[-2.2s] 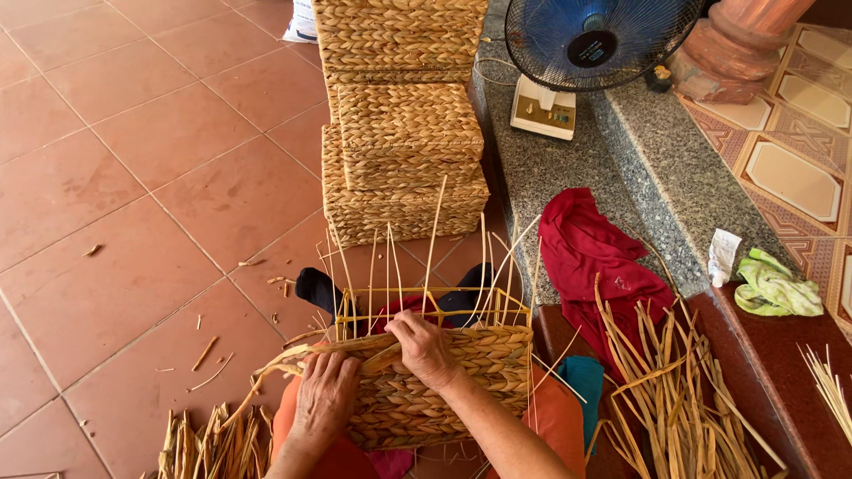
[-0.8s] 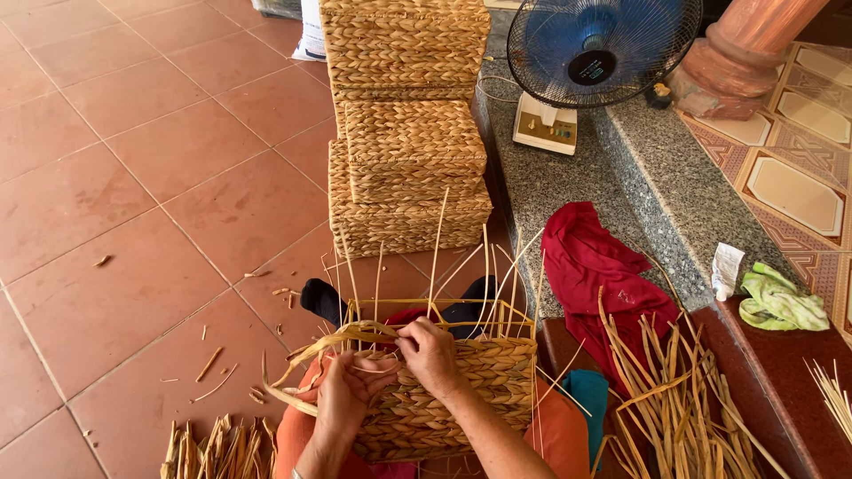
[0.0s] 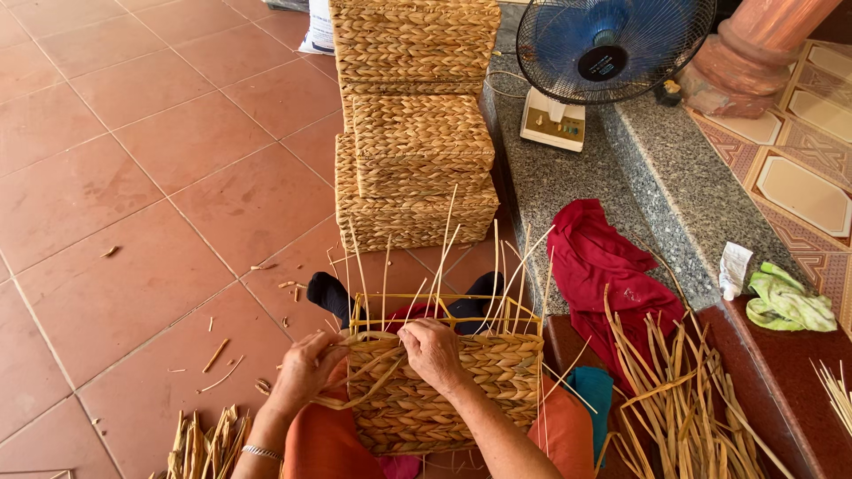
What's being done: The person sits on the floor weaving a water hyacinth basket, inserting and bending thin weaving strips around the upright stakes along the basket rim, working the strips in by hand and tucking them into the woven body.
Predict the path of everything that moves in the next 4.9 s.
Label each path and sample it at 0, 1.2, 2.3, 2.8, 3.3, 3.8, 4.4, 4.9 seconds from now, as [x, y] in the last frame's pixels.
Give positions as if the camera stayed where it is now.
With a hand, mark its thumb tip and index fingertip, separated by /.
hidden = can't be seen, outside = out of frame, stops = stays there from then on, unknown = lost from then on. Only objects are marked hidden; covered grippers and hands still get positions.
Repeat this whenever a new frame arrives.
dried water hyacinth weaving strands: [359, 346] [324, 309] [350, 341] [346, 350] [338, 352] [338, 324] [328, 318] [338, 341]
left hand: [346, 353]/[344, 340] [353, 338]/[367, 329] [349, 350]/[338, 319] [331, 347]/[322, 343] [337, 378]/[334, 367] [358, 354]/[363, 324] [324, 328]/[338, 324] [331, 348]/[322, 308]
right hand: [400, 328]/[404, 333] [385, 342]/[388, 335] [382, 344]/[382, 341] [378, 328]/[388, 331] [373, 355]/[365, 340] [378, 338]/[382, 331] [385, 333]/[386, 328] [373, 346]/[374, 344]

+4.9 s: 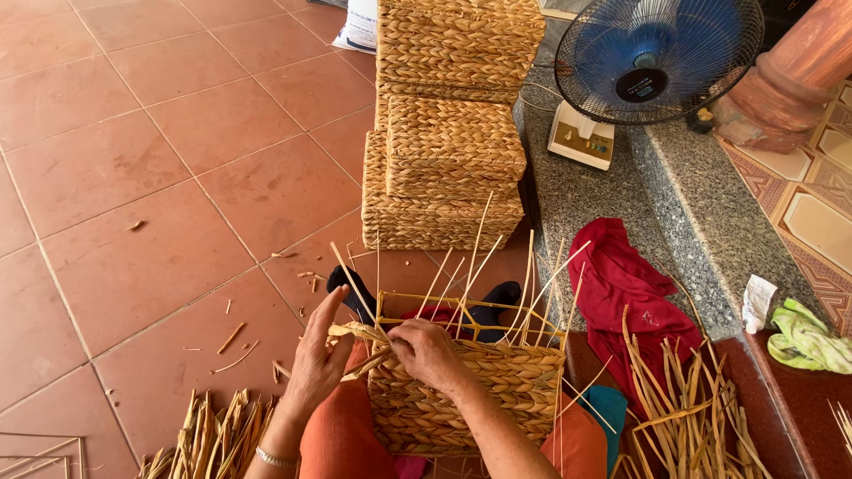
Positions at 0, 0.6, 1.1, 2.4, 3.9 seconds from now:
dried water hyacinth weaving strands: [357, 335] [365, 349] [348, 351] [363, 314] [453, 328]
left hand: [351, 341]/[346, 302] [347, 345]/[342, 331] [335, 366]/[342, 348] [376, 324]/[382, 319] [369, 316]/[373, 319]
right hand: [389, 344]/[390, 342] [391, 325]/[403, 326] [380, 359]/[376, 339] [381, 326]/[383, 315] [413, 319]/[411, 318]

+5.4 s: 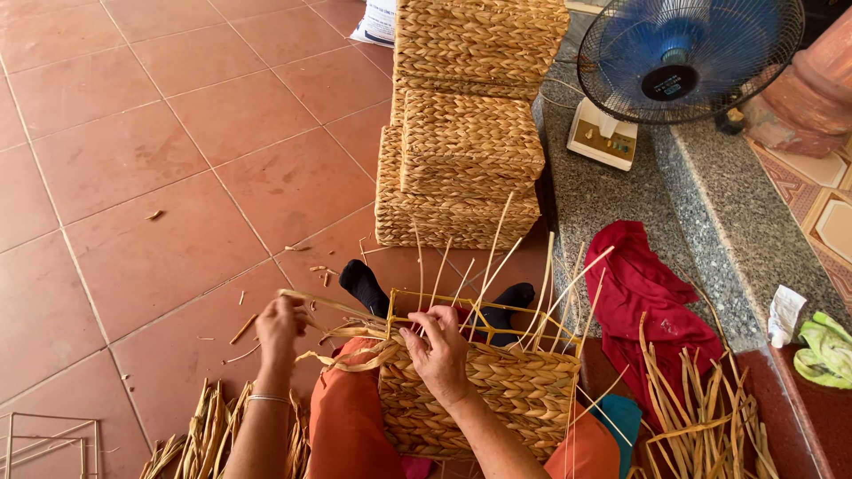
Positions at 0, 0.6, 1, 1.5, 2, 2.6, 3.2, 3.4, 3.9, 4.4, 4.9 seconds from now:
dried water hyacinth weaving strands: [333, 307] [260, 298] [278, 283] [382, 229] [438, 229] [408, 252] [316, 276] [306, 300] [353, 305] [341, 318] [333, 296]
left hand: [285, 283]/[303, 292] [240, 296]/[262, 284] [375, 377]/[383, 375] [378, 354]/[376, 347] [383, 328]/[377, 328] [384, 313]/[364, 308] [402, 316]/[401, 315] [396, 320]/[407, 317] [385, 312]/[397, 314] [376, 315]/[386, 317] [383, 316]/[374, 306]
right hand: [404, 330]/[414, 318] [364, 340]/[360, 320] [376, 326]/[373, 318] [392, 328]/[391, 321] [394, 325]/[395, 318] [380, 321]/[383, 316] [406, 317]/[403, 315] [415, 319]/[409, 314] [409, 324]/[405, 322] [402, 320]/[397, 318] [384, 343]/[378, 315]

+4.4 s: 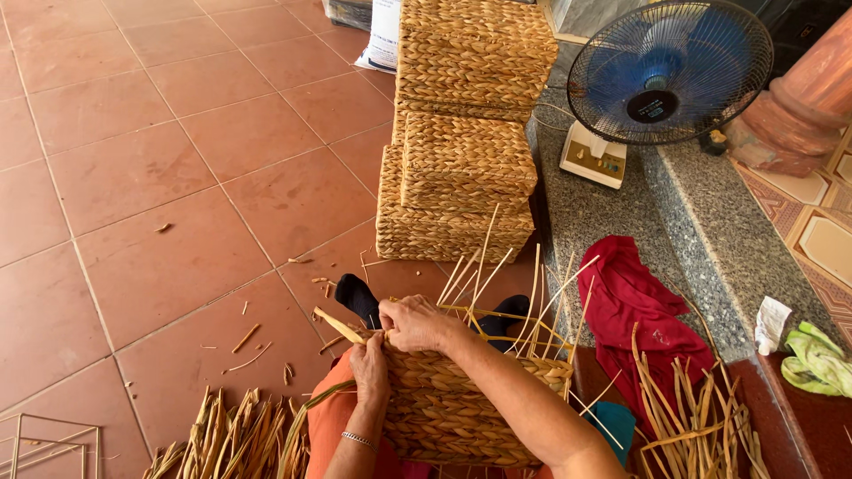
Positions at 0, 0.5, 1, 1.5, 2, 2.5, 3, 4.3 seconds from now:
dried water hyacinth weaving strands: [342, 327] [334, 306] [345, 317] [417, 359] [359, 296] [413, 297] [415, 327] [423, 390]
left hand: [376, 324]/[386, 327] [383, 324]/[375, 315] [382, 322]/[378, 323] [384, 332]/[383, 323] [389, 339]/[389, 331] [403, 352]/[405, 333] [400, 351]/[400, 346] [403, 328]/[398, 316]
right hand: [401, 329]/[396, 327] [383, 352]/[378, 324] [403, 330]/[404, 332] [508, 415]/[516, 420] [428, 334]/[426, 332] [401, 342]/[403, 338] [413, 331]/[425, 331] [399, 364]/[416, 350]

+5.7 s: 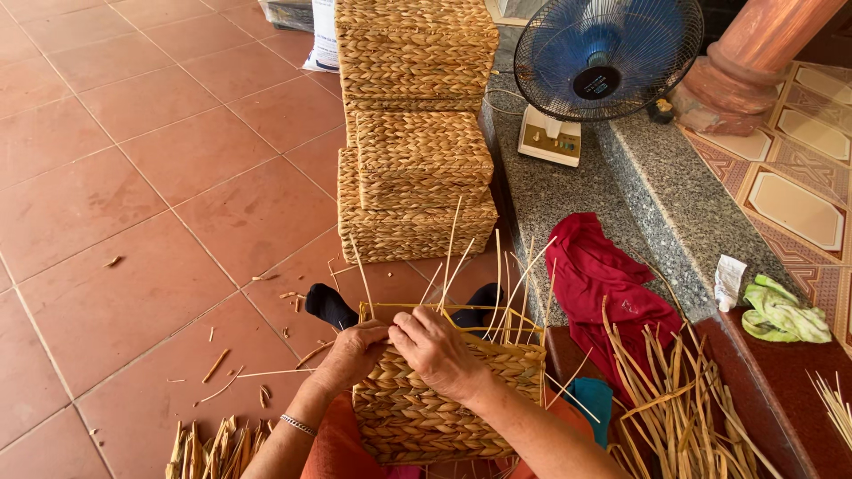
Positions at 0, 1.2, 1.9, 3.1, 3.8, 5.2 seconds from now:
dried water hyacinth weaving strands: [406, 349] [427, 347] [443, 350] [458, 352] [427, 389] [471, 362]
left hand: [388, 344]/[397, 330] [378, 369]/[385, 352] [390, 322]/[388, 308] [379, 356]/[380, 346] [387, 331]/[380, 325] [399, 355]/[402, 341]
right hand: [403, 333]/[397, 326] [393, 338]/[407, 335] [482, 347]/[495, 352] [410, 344]/[411, 340] [417, 349]/[419, 348] [424, 336]/[431, 331]

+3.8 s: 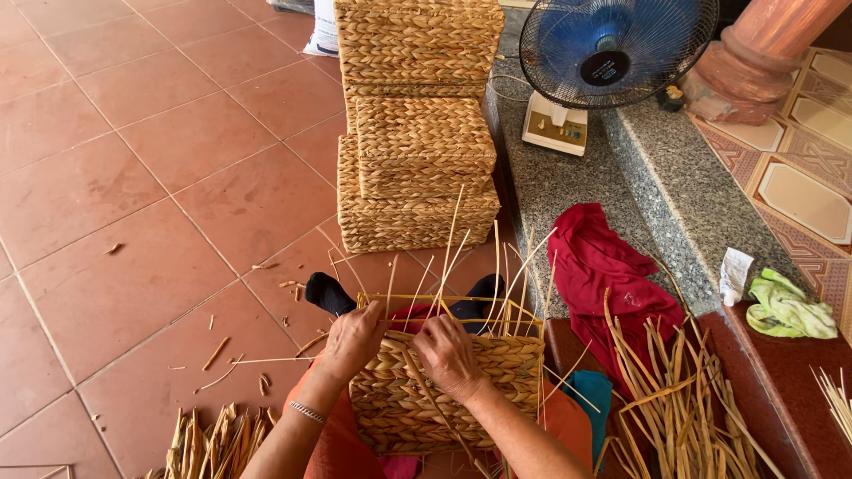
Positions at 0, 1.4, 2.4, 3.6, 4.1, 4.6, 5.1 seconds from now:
dried water hyacinth weaving strands: [426, 379] [471, 353] [463, 349] [453, 336] [447, 335] [463, 339] [447, 343]
left hand: [386, 321]/[379, 315] [398, 345]/[401, 331] [411, 326]/[418, 314] [401, 349]/[410, 335] [401, 342]/[398, 337] [404, 329]/[416, 309] [414, 343]/[427, 321]
right hand: [416, 340]/[418, 338] [423, 326]/[431, 322] [429, 355]/[429, 341] [431, 333]/[434, 320] [427, 335]/[436, 334] [469, 342]/[479, 335] [444, 340]/[449, 340]

